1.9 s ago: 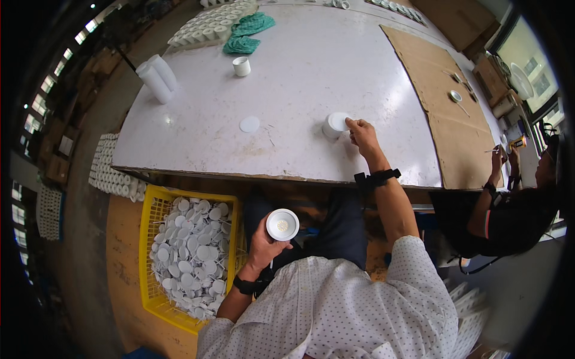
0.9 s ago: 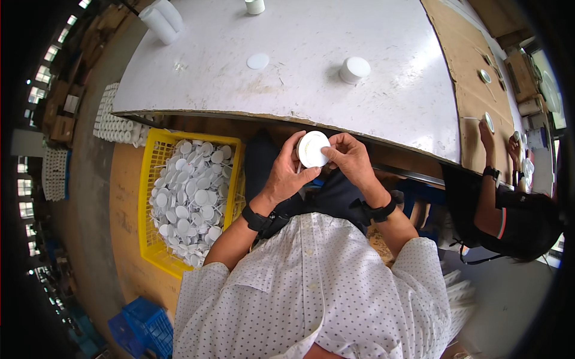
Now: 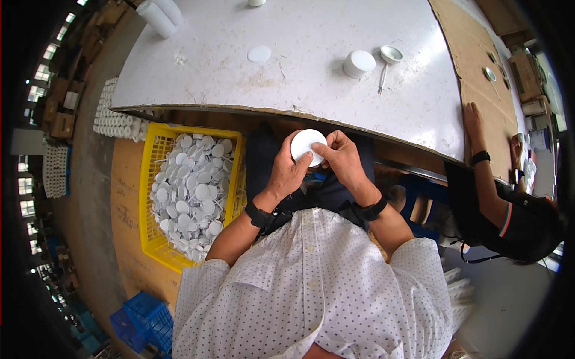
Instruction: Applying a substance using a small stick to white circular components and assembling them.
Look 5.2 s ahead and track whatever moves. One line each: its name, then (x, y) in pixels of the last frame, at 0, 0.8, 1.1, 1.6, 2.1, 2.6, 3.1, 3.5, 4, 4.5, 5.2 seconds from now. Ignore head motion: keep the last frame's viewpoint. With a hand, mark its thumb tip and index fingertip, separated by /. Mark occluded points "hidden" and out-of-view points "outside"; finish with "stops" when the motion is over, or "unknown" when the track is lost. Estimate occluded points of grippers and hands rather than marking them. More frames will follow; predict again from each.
white round lamp housing with wire: (308, 148) (232, 162) (195, 190) hidden hidden hidden hidden hidden hidden hidden hidden
white plastic cover disc: (308, 147) (232, 161) (195, 189) hidden hidden hidden hidden hidden hidden hidden hidden
white round lamp housing with wire: (391, 55) (391, 55) (392, 56) (404, 94) (300, 138) (281, 149) (280, 149) (280, 153) (282, 150) (299, 141) (297, 146)
white plastic cover disc: hidden hidden hidden hidden (362, 62) (362, 62) (364, 60) (370, 65) (372, 75) (313, 131) (297, 144)
left hand: (310, 153)/(302, 132) (240, 159)/(234, 155) (200, 186)/(196, 186) (211, 174)/(217, 176) (314, 156)/(305, 128) (296, 160)/(285, 141) (294, 160)/(284, 143) (293, 164)/(283, 147) (296, 161)/(285, 142) (306, 159)/(300, 126) (297, 143)/(298, 128)
right hand: (314, 143)/(327, 146) (379, 82)/(388, 87) (388, 84)/(396, 88) (392, 119)/(390, 126) (311, 185)/(316, 180) (371, 64)/(377, 77) (373, 63)/(374, 71) (377, 68)/(377, 74) (379, 80)/(378, 81) (330, 140)/(325, 129) (312, 162)/(305, 149)

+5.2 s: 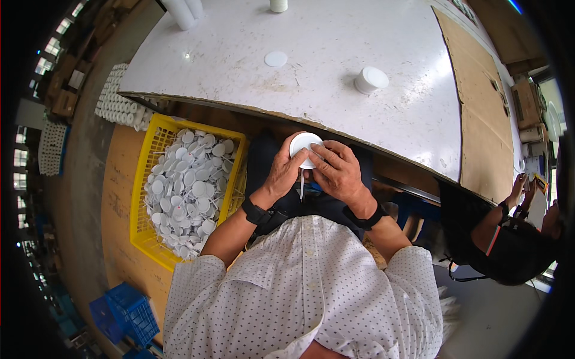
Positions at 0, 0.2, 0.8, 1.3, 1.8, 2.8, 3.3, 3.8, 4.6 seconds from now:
white round lamp housing with wire: (306, 151) (306, 152) (245, 157) hidden hidden hidden hidden hidden hidden
white plastic cover disc: (306, 149) (306, 150) (244, 157) hidden hidden hidden hidden hidden hidden
white round lamp housing with wire: hidden hidden hidden hidden hidden hidden (417, 77) (420, 104) (296, 151)
left hand: (304, 149)/(306, 135) (304, 151)/(305, 135) (235, 153)/(243, 150) (178, 217)/(180, 216) (233, 179)/(238, 183) (260, 159)/(267, 165) (261, 159)/(264, 167) (271, 161)/(274, 164) (308, 164)/(300, 144)
right hand: (317, 168)/(312, 154) (316, 169)/(311, 155) (342, 154)/(336, 143) (377, 136)/(374, 127) (376, 136)/(375, 129) (373, 136)/(374, 131) (416, 104)/(423, 108) (416, 123)/(414, 129) (330, 168)/(334, 159)

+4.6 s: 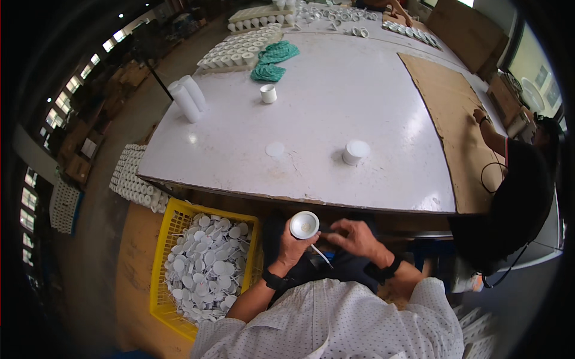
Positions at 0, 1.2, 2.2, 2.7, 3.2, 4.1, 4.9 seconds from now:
white round lamp housing with wire: (304, 225) (321, 221) (316, 226) (250, 242) hidden hidden hidden
white plastic cover disc: (358, 148) (343, 206) (316, 224) (249, 242) hidden hidden hidden
left hand: (316, 235)/(306, 219) (326, 235)/(319, 210) (317, 228)/(314, 213) (256, 245)/(247, 235) (203, 284)/(204, 283) (284, 237)/(289, 241) (277, 237)/(284, 245)
right hand: (334, 235)/(337, 227) (352, 214)/(350, 204) (327, 240)/(322, 228) (365, 208)/(360, 200) (368, 201)/(363, 195) (379, 193)/(379, 188) (377, 197)/(376, 190)

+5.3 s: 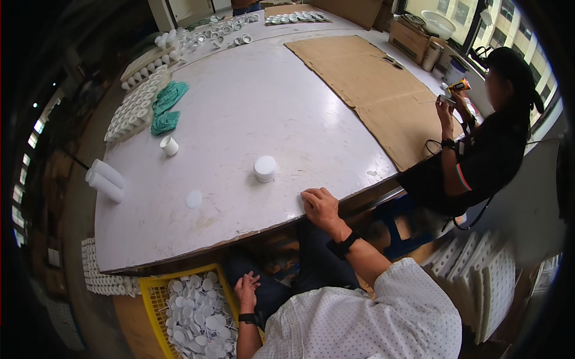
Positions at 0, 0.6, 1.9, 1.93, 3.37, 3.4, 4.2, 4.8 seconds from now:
white round lamp housing with wire: hidden hidden (309, 154) (309, 154) (263, 263) (264, 263) (263, 267) (268, 251)
white plastic cover disc: (265, 165) (265, 165) (265, 165) (265, 165) (268, 164) (267, 164) (285, 173) (261, 257)
left hand: (245, 274)/(251, 278) (245, 275)/(251, 278) (248, 273)/(254, 275) (248, 273)/(254, 275) (272, 269)/(253, 257) (272, 270)/(253, 258) (274, 273)/(256, 262) (276, 265)/(258, 245)
right hand: (308, 199)/(304, 194) (307, 199)/(304, 195) (332, 176)/(332, 172) (331, 173)/(332, 168) (276, 154)/(287, 157) (275, 155)/(286, 158) (295, 168)/(293, 168) (286, 258)/(270, 254)

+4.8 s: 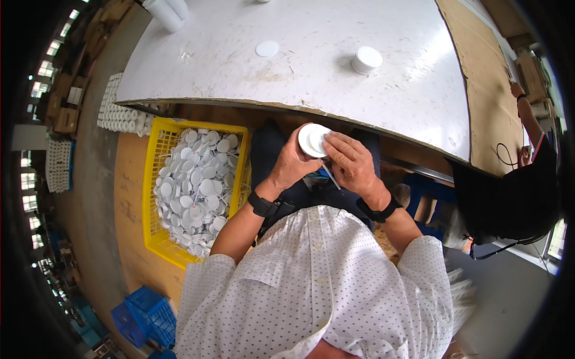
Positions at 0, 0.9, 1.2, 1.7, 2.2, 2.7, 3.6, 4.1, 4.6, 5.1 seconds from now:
white round lamp housing with wire: (314, 141) (315, 148) (316, 149) (323, 145) (211, 208) hidden hidden hidden hidden hidden
white plastic cover disc: (321, 140) (314, 146) (316, 147) (315, 146) (213, 206) hidden hidden hidden hidden hidden
left hand: (324, 159)/(315, 128) (311, 140)/(316, 131) (313, 141)/(318, 132) (316, 149)/(314, 132) (217, 203)/(209, 199) (227, 214)/(232, 216) (275, 150)/(279, 152) (272, 148)/(277, 152) (275, 151)/(278, 152) (270, 150)/(273, 151)
right hand: (336, 158)/(326, 143) (326, 165)/(317, 154) (327, 166)/(319, 156) (323, 161)/(315, 154) (382, 117)/(376, 109) (400, 115)/(401, 114) (398, 115)/(398, 108) (396, 116)/(397, 109) (397, 117)/(397, 110) (393, 113)/(394, 106)

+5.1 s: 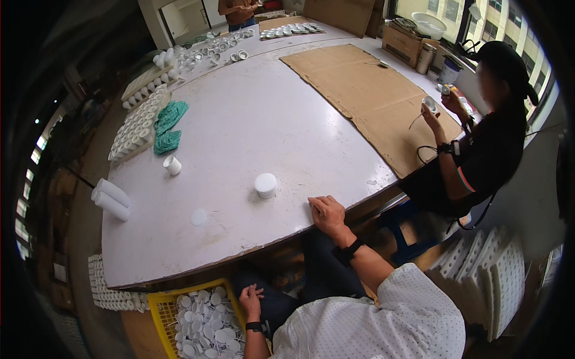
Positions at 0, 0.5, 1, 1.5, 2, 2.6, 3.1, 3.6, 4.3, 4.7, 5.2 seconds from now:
white round lamp housing with wire: hidden hidden (343, 166) (343, 166) (343, 166) (343, 166) (327, 188) (278, 273) (258, 282) (259, 286) (261, 286)
white plastic cover disc: (265, 182) (265, 182) (265, 182) (265, 182) (265, 182) (265, 182) (265, 182) (265, 182) (265, 182) (270, 180) (277, 175)
left hand: (251, 286)/(254, 285) (251, 286)/(255, 285) (251, 286)/(254, 285) (251, 286)/(254, 286) (252, 286)/(255, 286) (252, 286)/(254, 285) (265, 278)/(267, 275) (299, 274)/(282, 249) (286, 280)/(263, 265) (286, 286)/(264, 271) (287, 286)/(266, 272)
right hand: (315, 205)/(311, 200) (316, 205)/(313, 200) (320, 207)/(319, 196) (326, 204)/(326, 194) (344, 187)/(350, 176) (339, 172)/(357, 153) (328, 197)/(341, 162) (305, 273)/(283, 242) (279, 172)/(290, 173) (278, 171)/(286, 177) (284, 165)/(287, 168)

